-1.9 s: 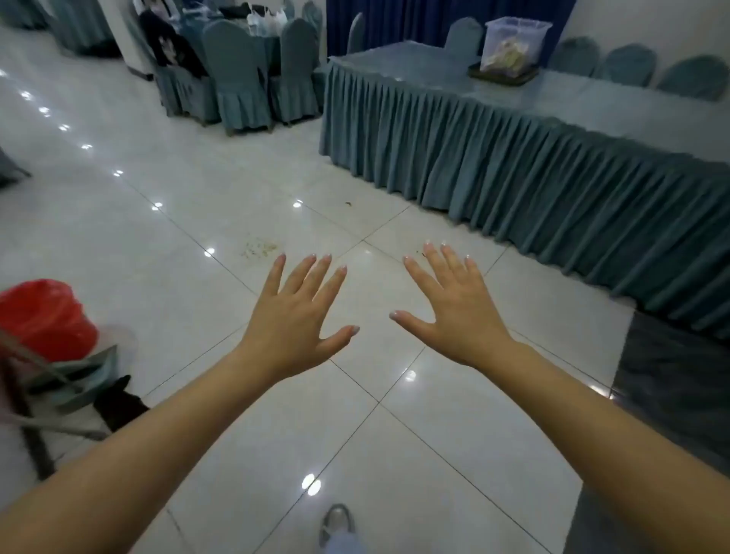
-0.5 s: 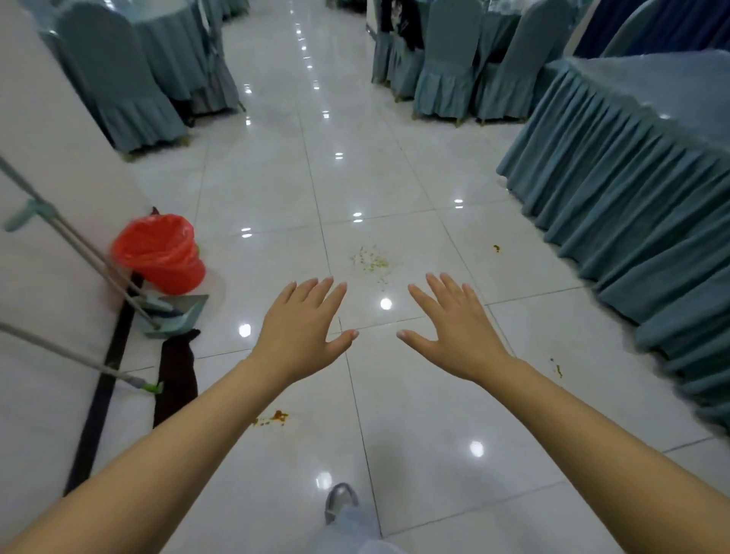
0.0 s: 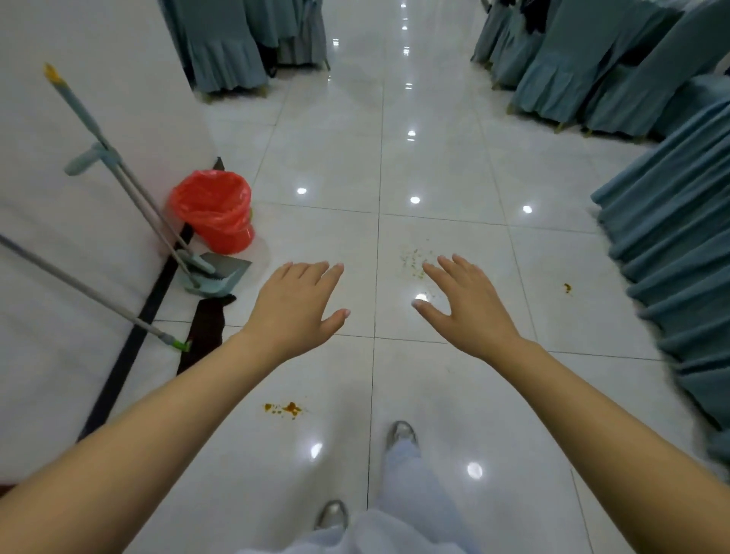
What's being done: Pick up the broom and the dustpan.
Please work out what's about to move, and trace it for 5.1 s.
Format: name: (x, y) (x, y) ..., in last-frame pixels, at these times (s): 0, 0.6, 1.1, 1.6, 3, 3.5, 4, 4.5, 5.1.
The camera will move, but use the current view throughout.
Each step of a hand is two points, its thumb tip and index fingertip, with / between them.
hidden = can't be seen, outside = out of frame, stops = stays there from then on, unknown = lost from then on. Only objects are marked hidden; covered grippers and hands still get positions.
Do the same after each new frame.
teal broom with yellow handle tip: (148, 201) (148, 201) (148, 201) (148, 201) (136, 196) (156, 201) (155, 195) (159, 195) (180, 195)
teal long-handled dustpan: (217, 276) (217, 276) (217, 276) (217, 276) (217, 276) (217, 276) (217, 276) (217, 276) (131, 161)
left hand: (349, 305)/(340, 257) (362, 199)/(342, 174) (325, 164)/(304, 134) (213, 134)/(185, 106) (119, 160)/(82, 138) (125, 175)/(88, 155) (119, 173)/(87, 152) (120, 173)/(87, 152) (114, 158)/(97, 147)
right hand: (416, 299)/(426, 262) (403, 198)/(394, 173) (363, 153)/(353, 125) (248, 109)/(235, 83) (99, 128)/(85, 124) (98, 146)/(103, 152) (95, 142)/(100, 145) (102, 145)/(113, 148) (131, 145)/(135, 152)

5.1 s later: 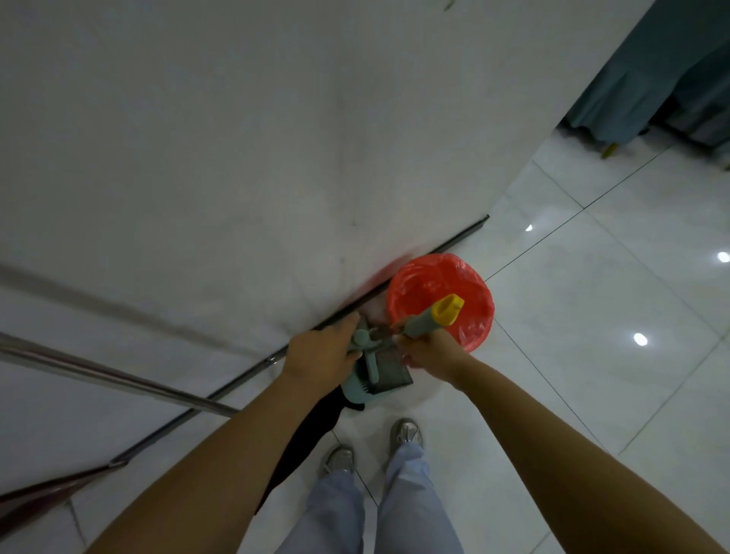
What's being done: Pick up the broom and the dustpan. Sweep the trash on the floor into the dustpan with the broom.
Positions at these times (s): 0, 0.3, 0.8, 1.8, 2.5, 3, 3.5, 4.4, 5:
teal broom with yellow handle tip: (408, 328) (418, 371) (448, 423) outside outside outside outside outside outside
teal long-handled dustpan: (379, 372) (380, 377) (384, 393) (511, 506) (547, 523) (576, 525) (567, 525) (567, 528) (561, 544)
left hand: (362, 348)/(359, 304) (380, 378)/(369, 340) (414, 397)/(396, 381) outside outside outside outside outside outside
right hand: (400, 340)/(398, 341) (415, 372)/(414, 375) (478, 487)/(472, 498) outside outside outside outside outside outside

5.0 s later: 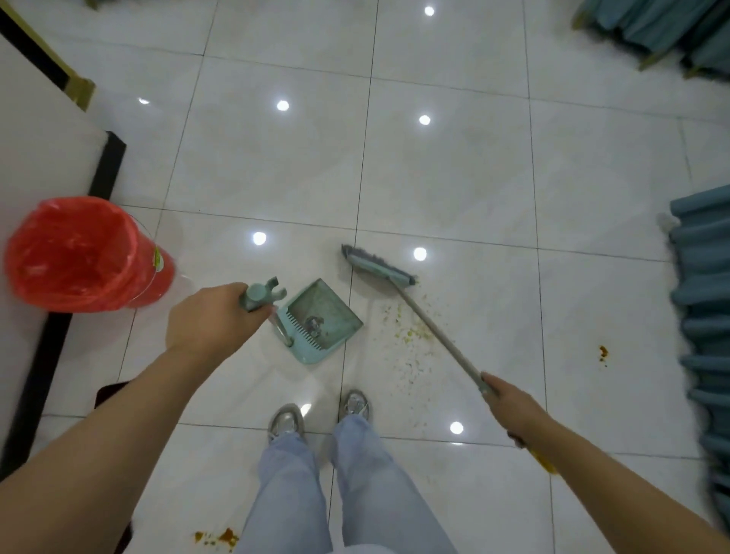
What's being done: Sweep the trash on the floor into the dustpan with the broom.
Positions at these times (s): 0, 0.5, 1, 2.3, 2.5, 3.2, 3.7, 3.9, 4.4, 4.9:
teal broom with yellow handle tip: (440, 336) (467, 341) (451, 453) (505, 531) (527, 507) outside (561, 514) (564, 503) outside outside
teal long-handled dustpan: (316, 322) (352, 358) (301, 492) outside outside outside outside outside outside outside
left hand: (273, 300)/(245, 315) (308, 333)/(280, 341) (248, 469)/(213, 480) outside outside outside outside outside outside outside
right hand: (486, 384)/(483, 372) (495, 381)/(488, 370) (484, 510)/(478, 485) outside outside/(579, 547) outside outside outside/(575, 544) outside outside

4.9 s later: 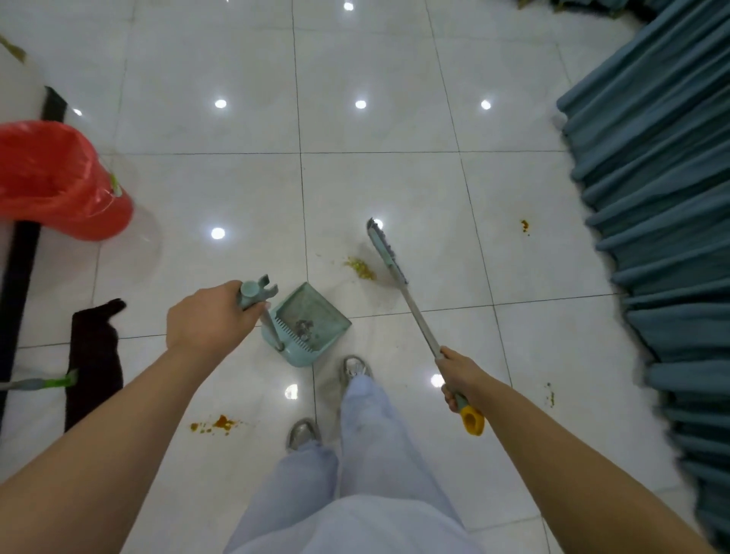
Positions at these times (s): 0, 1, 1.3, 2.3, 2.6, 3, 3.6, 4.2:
teal broom with yellow handle tip: (420, 320) (390, 396) (434, 407) (439, 493) outside outside outside outside
teal long-handled dustpan: (306, 326) (285, 366) (300, 365) (329, 447) (344, 529) outside outside outside
left hand: (266, 298)/(243, 302) (260, 335)/(238, 343) (275, 335)/(254, 337) (287, 416)/(258, 417) (285, 491)/(255, 484) (287, 508)/(256, 494) (284, 506)/(257, 487) outside
right hand: (444, 359)/(434, 356) (397, 435)/(390, 447) (450, 464)/(447, 460) (451, 553)/(441, 540) outside outside outside outside

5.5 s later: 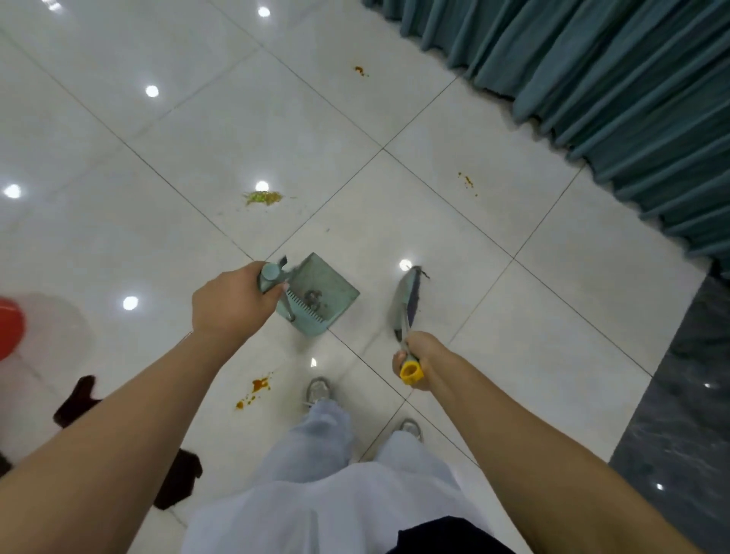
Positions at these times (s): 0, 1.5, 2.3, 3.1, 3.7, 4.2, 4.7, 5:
teal broom with yellow handle tip: (406, 323) (478, 260) (589, 385) (461, 194) (441, 164) (427, 191) (404, 153) (345, 114)
teal long-handled dustpan: (316, 296) (471, 338) (649, 486) (545, 266) (470, 237) (427, 240) (389, 213) (341, 172)
left hand: (282, 278)/(269, 273) (445, 379)/(443, 395) (656, 528)/(653, 536) (561, 318)/(569, 329) (465, 275)/(472, 288) (420, 266)/(420, 280) (372, 242)/(373, 256) (334, 198)/(332, 212)
right hand: (405, 349)/(399, 348) (504, 257)/(514, 262) (602, 350)/(615, 346) (477, 175)/(483, 177) (475, 143)/(466, 154) (476, 185)/(468, 190) (454, 141)/(444, 147) (389, 105)/(385, 113)

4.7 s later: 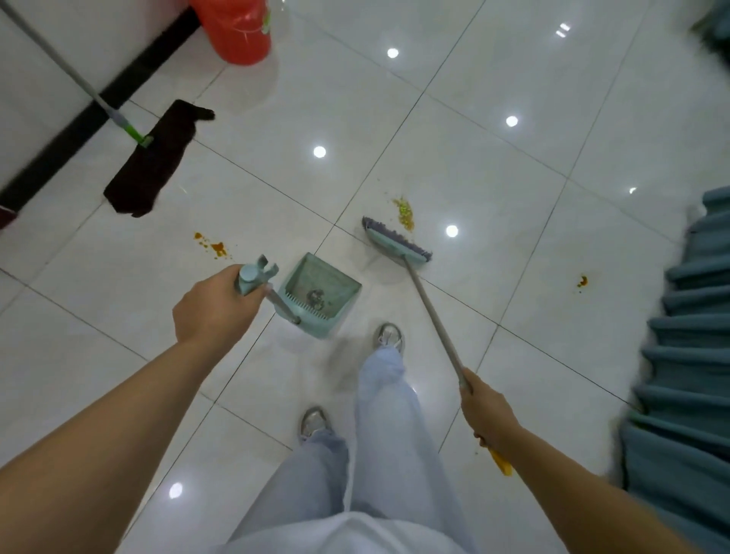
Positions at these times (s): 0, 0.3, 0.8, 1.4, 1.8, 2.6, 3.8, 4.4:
teal broom with yellow handle tip: (436, 320) (465, 243) (469, 152) (481, 190) (406, 124) (462, 177) (425, 241) (420, 215)
teal long-handled dustpan: (317, 296) (359, 233) (403, 163) (399, 168) (369, 148) (373, 154) (331, 179) (308, 192)
left hand: (267, 277)/(254, 283) (318, 228)/(305, 231) (365, 187)/(352, 183) (358, 168)/(343, 174) (333, 157)/(313, 165) (328, 147)/(310, 150) (288, 161)/(271, 160) (245, 168)/(225, 169)
right hand: (465, 380)/(460, 370) (490, 289)/(484, 289) (500, 178)/(491, 181) (528, 218)/(516, 220) (437, 142)/(428, 146) (522, 197)/(512, 201) (446, 280)/(441, 279) (442, 245)/(437, 246)

